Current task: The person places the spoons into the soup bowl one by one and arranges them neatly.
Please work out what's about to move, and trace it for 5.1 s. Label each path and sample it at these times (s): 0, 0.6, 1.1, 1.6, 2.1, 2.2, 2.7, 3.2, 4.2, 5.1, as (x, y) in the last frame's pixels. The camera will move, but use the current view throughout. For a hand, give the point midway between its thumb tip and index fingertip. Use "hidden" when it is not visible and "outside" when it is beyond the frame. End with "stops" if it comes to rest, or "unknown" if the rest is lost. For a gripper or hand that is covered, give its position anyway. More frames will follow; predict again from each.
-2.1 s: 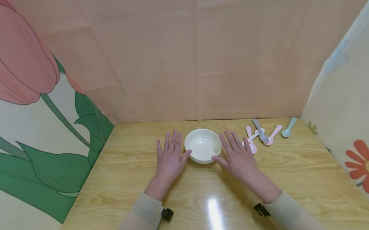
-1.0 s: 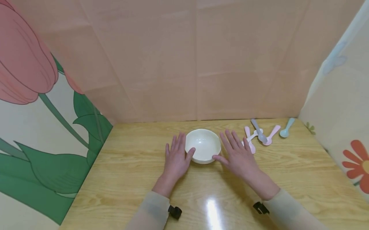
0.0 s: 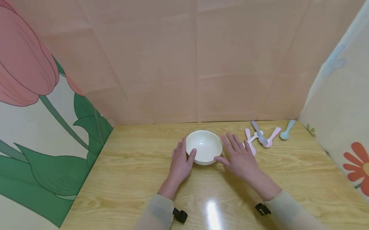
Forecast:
white plastic spoon: (253, 139) (253, 139) (253, 139) (253, 139) (253, 139) (253, 139) (248, 141) (246, 143) (245, 141) (241, 140)
gray-blue plastic spoon: (259, 133) (259, 133) (259, 133) (259, 133) (259, 133) (259, 133) (259, 133) (254, 129) (257, 131) (264, 140)
right hand: (226, 147) (240, 141) (252, 136) (256, 135) (257, 138) (256, 139) (256, 141) (255, 144) (254, 144) (247, 139)

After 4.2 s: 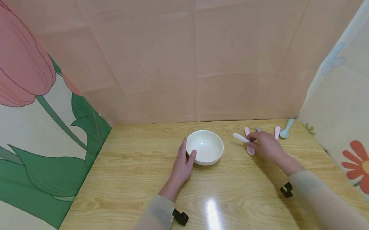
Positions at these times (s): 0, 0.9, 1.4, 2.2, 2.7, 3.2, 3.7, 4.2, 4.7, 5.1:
white plastic spoon: (246, 141) (243, 139) (237, 138) (233, 129) (220, 127) (211, 133) (205, 140) (203, 142) stops
gray-blue plastic spoon: (259, 131) (268, 140) stops
right hand: (253, 143) (247, 138) (243, 131) (242, 115) (230, 114) (219, 120) (212, 126) (208, 129) (207, 130) (207, 131)

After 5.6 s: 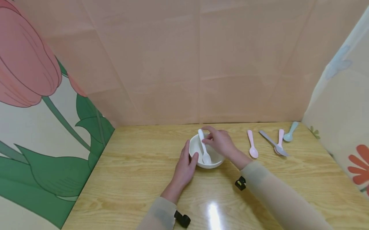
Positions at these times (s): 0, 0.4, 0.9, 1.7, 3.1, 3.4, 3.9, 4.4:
right hand: (209, 134) (214, 132) (227, 127) (249, 125) (259, 132) stops

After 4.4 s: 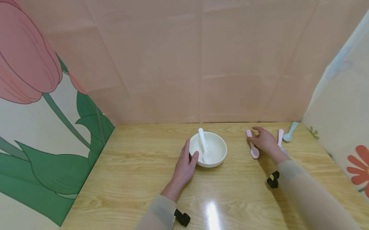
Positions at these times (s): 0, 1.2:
pink plastic spoon: (252, 144) (236, 144)
right hand: (257, 133) (245, 119)

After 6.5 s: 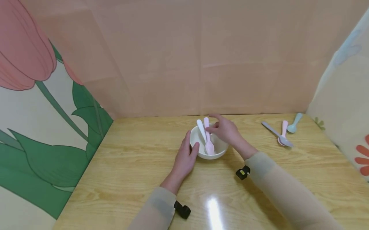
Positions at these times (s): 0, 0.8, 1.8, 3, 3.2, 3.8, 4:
right hand: (214, 121) (214, 124) (234, 120) (260, 121) (264, 120) (274, 121) (276, 121)

